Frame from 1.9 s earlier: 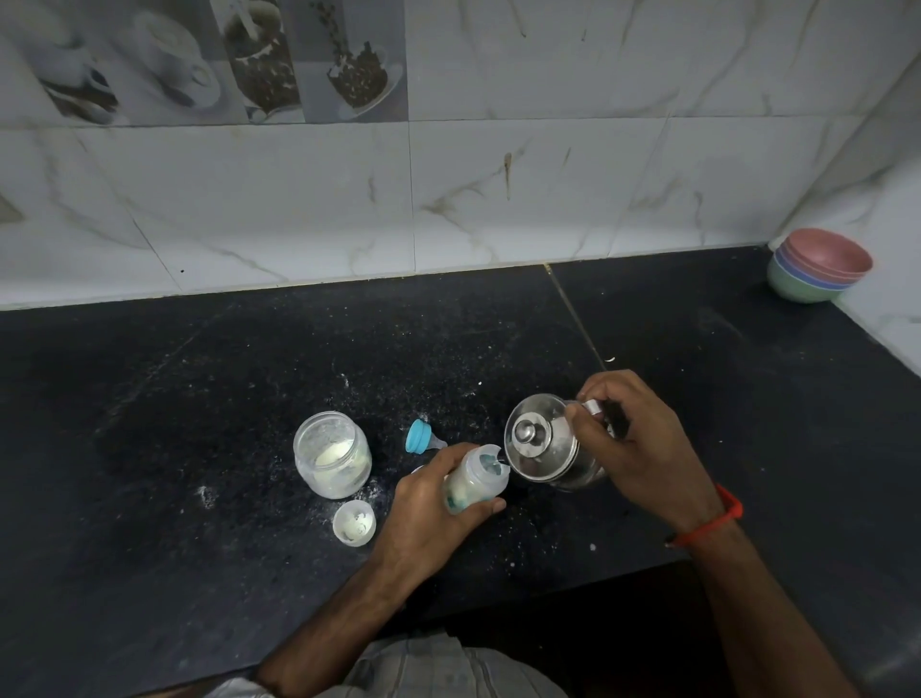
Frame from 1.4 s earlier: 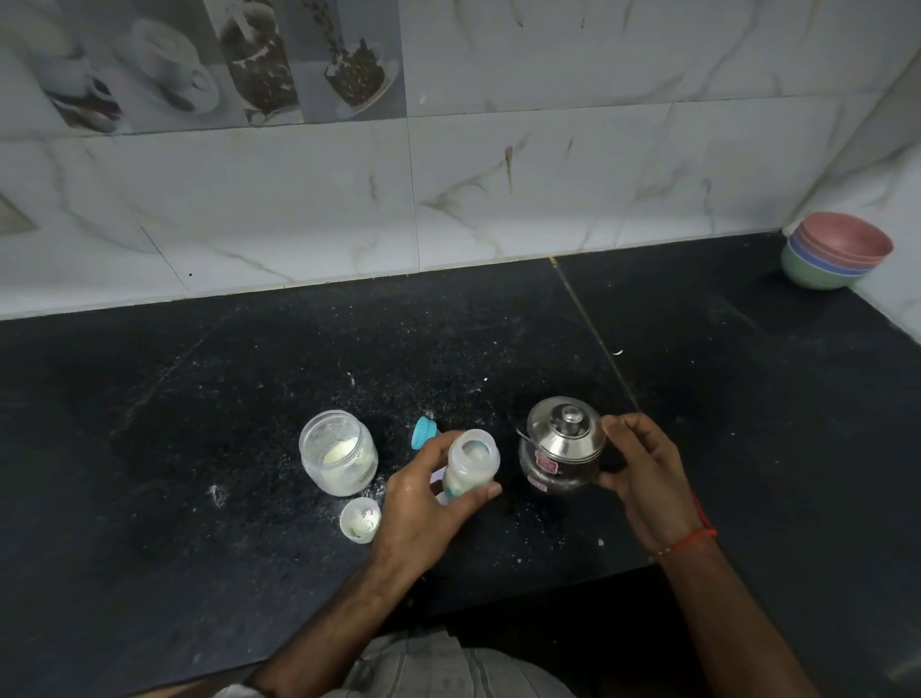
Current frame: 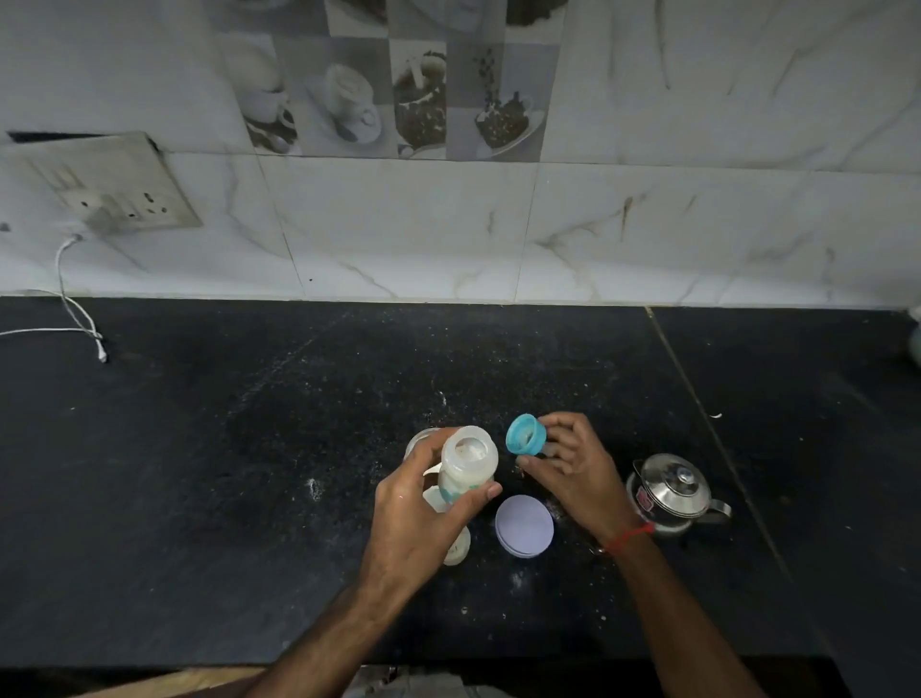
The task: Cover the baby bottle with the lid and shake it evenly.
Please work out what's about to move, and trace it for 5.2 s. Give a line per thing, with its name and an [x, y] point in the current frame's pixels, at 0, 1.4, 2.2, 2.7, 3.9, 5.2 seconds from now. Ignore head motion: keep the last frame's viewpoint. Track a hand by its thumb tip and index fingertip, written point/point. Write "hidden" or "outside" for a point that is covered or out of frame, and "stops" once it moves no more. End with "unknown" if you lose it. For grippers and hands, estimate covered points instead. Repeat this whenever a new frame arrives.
clear printed baby bottle: [465, 466] [543, 484] [577, 482] [607, 533] [623, 426] [629, 479]
blue bottle lid with nipple: [527, 435] [584, 450] [606, 443] [649, 469] [660, 465] [684, 439]
left hand: [494, 487]/[465, 432] [583, 507]/[574, 442] [605, 496]/[608, 448] [627, 522]/[645, 489] [532, 451]/[484, 356] [498, 448]/[505, 413]
right hand: [519, 465]/[537, 425] [552, 470]/[581, 434] [596, 461]/[602, 419] [632, 474]/[581, 441] [677, 410]/[622, 402] [609, 471]/[685, 389]

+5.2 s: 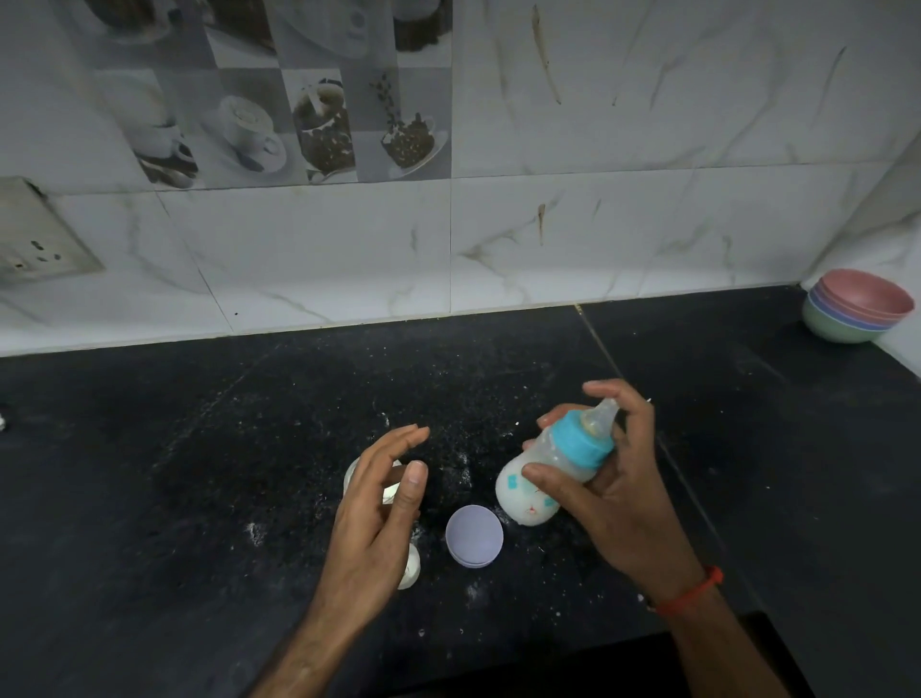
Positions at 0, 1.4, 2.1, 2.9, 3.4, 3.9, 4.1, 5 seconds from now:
clear printed baby bottle: [541, 479] [649, 409] [637, 416] [653, 403] [568, 455] [567, 434] [569, 434] [545, 479]
blue bottle lid with nipple: [584, 435] hidden hidden [729, 424] [628, 403] [621, 381] [622, 381] [571, 419]
left hand: [416, 467]/[427, 431] [427, 473]/[425, 433] [427, 466]/[424, 432] [408, 404]/[414, 383] [411, 390]/[413, 365] [408, 395]/[410, 370] [414, 402]/[417, 378] [582, 505]/[584, 459]
right hand: [524, 474]/[583, 387] [703, 397]/[663, 383] [690, 406]/[651, 395] [710, 394]/[700, 382] [568, 448]/[629, 346] [551, 423]/[624, 320] [558, 424]/[624, 313] [504, 430]/[517, 440]

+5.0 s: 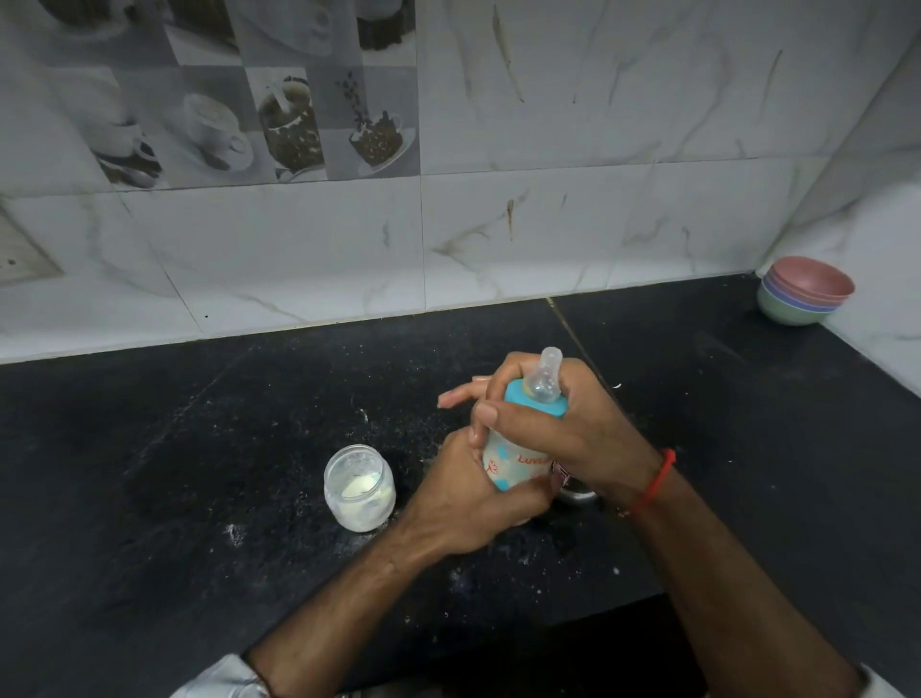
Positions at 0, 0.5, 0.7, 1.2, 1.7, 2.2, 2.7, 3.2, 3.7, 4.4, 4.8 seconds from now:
clear printed baby bottle: [517, 452] [556, 509] [528, 474] [497, 422] [517, 427] [532, 435] [553, 444] [566, 452] [587, 475] [561, 444] [544, 428]
blue bottle lid with nipple: [538, 393] [577, 404] [540, 388] [514, 361] [537, 370] [557, 380] [579, 393] [586, 401] [611, 398] [592, 378] [582, 382]
left hand: [553, 476]/[553, 432] [579, 567]/[563, 471] [563, 495]/[578, 457] [544, 434]/[528, 403] [565, 449]/[550, 416] [582, 455]/[577, 409] [602, 463]/[596, 417] [615, 467]/[602, 429] [633, 493]/[639, 464] [606, 468]/[595, 451] [576, 433]/[554, 396]
right hand: [476, 406]/[489, 416] [495, 453]/[485, 430] [485, 435]/[477, 417] [512, 392]/[492, 346] [540, 377]/[503, 353] [537, 412]/[547, 367] [562, 433]/[579, 380] [580, 442]/[577, 383] [564, 424]/[530, 415] [583, 391]/[524, 367] [526, 380]/[525, 393]

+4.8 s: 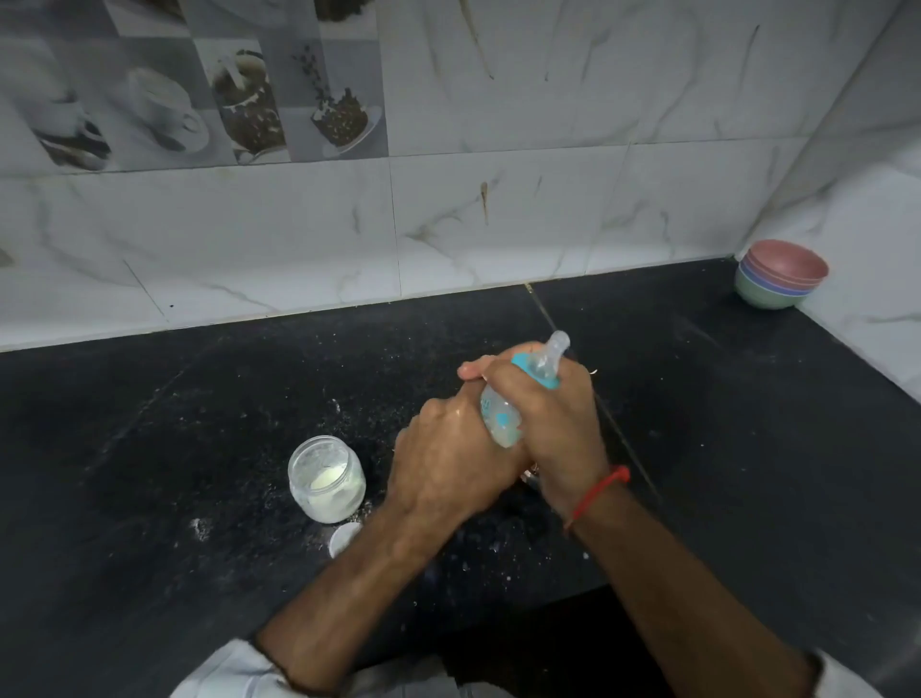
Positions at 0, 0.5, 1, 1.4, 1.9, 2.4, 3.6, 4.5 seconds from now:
clear printed baby bottle: [504, 416] [473, 410] [502, 433] [481, 453] [477, 434] [524, 405] [497, 426] [503, 392]
blue bottle lid with nipple: [540, 368] [486, 369] [530, 385] [501, 395] [508, 395] [589, 390] [537, 386] [573, 386]
left hand: [535, 421]/[515, 383] [510, 421]/[488, 405] [535, 454]/[539, 397] [511, 473]/[523, 422] [514, 430]/[497, 372] [458, 425]/[390, 340] [253, 430]/[258, 424] [258, 429]/[254, 421]
right hand: [483, 367]/[482, 381] [529, 392]/[491, 365] [467, 398]/[466, 402] [451, 432]/[444, 410] [451, 378]/[462, 388] [570, 366]/[579, 355] [483, 402]/[556, 330] [488, 393]/[559, 340]

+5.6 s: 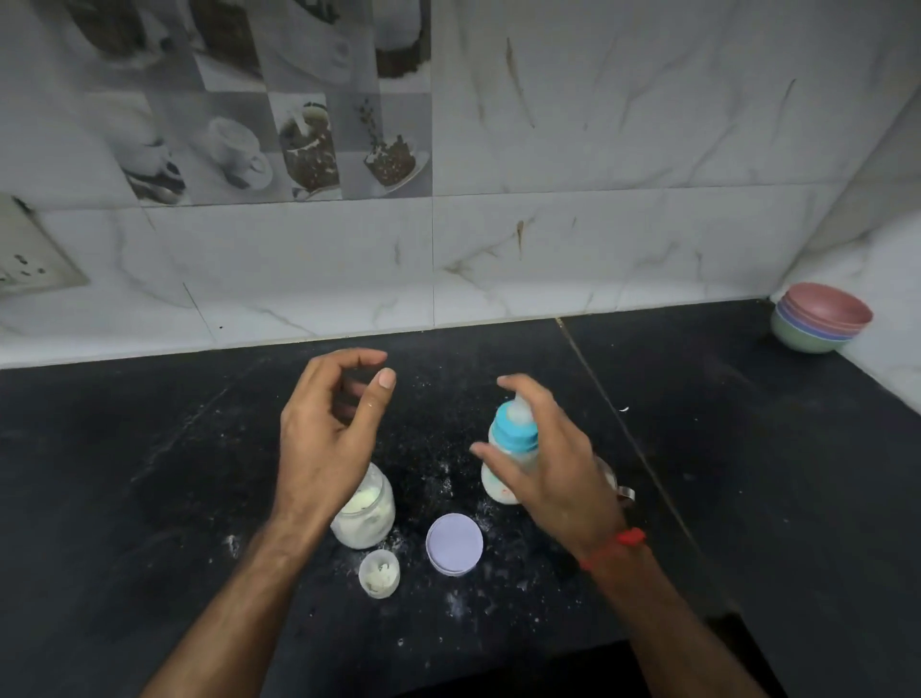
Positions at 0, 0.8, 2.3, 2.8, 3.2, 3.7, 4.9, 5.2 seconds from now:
clear printed baby bottle: [505, 469] [546, 427] [552, 408] [535, 459] [526, 455] [549, 406] [548, 397] [554, 395]
blue bottle lid with nipple: [517, 425] [610, 400] [623, 405] [570, 420] [569, 413] [589, 339] [591, 334] [604, 333]
left hand: [384, 375]/[382, 362] [432, 382]/[427, 365] [463, 380]/[460, 362] [466, 382]/[463, 362] [485, 406]/[486, 388] [502, 377]/[562, 402] [519, 363]/[599, 417] [510, 354]/[608, 408]
right hand: [476, 447]/[508, 376] [543, 412]/[645, 350] [538, 403]/[619, 352] [518, 432]/[584, 366] [521, 422]/[580, 370] [608, 353]/[595, 306] [608, 340]/[592, 289] [619, 329]/[606, 289]

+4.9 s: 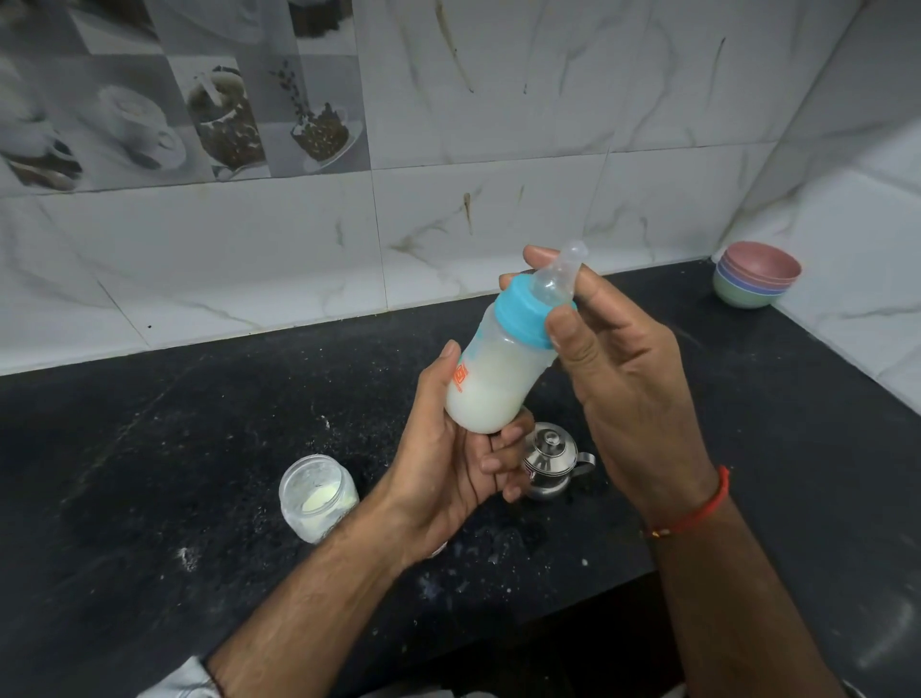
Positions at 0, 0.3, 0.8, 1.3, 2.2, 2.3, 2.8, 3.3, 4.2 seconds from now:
clear printed baby bottle: [497, 374] [502, 372] [527, 358] [516, 371] [528, 429] [529, 431] [515, 423] [490, 425] [550, 370]
blue bottle lid with nipple: [535, 305] [548, 303] [587, 350] [576, 325] [556, 355] [556, 356] [551, 356] [553, 364] [645, 373]
left hand: [465, 340]/[549, 390] [456, 332]/[557, 380] [403, 324]/[486, 344] [449, 359]/[496, 376] [494, 392]/[555, 444] [497, 391]/[554, 434] [456, 385]/[536, 447] [385, 379]/[407, 383] [417, 381]/[426, 385]
right hand: [552, 309]/[534, 258] [562, 297]/[547, 257] [593, 336]/[553, 339] [590, 317]/[569, 309] [535, 358]/[558, 287] [539, 353]/[556, 292] [512, 392]/[559, 288] [503, 402]/[583, 301] [523, 387]/[656, 314]

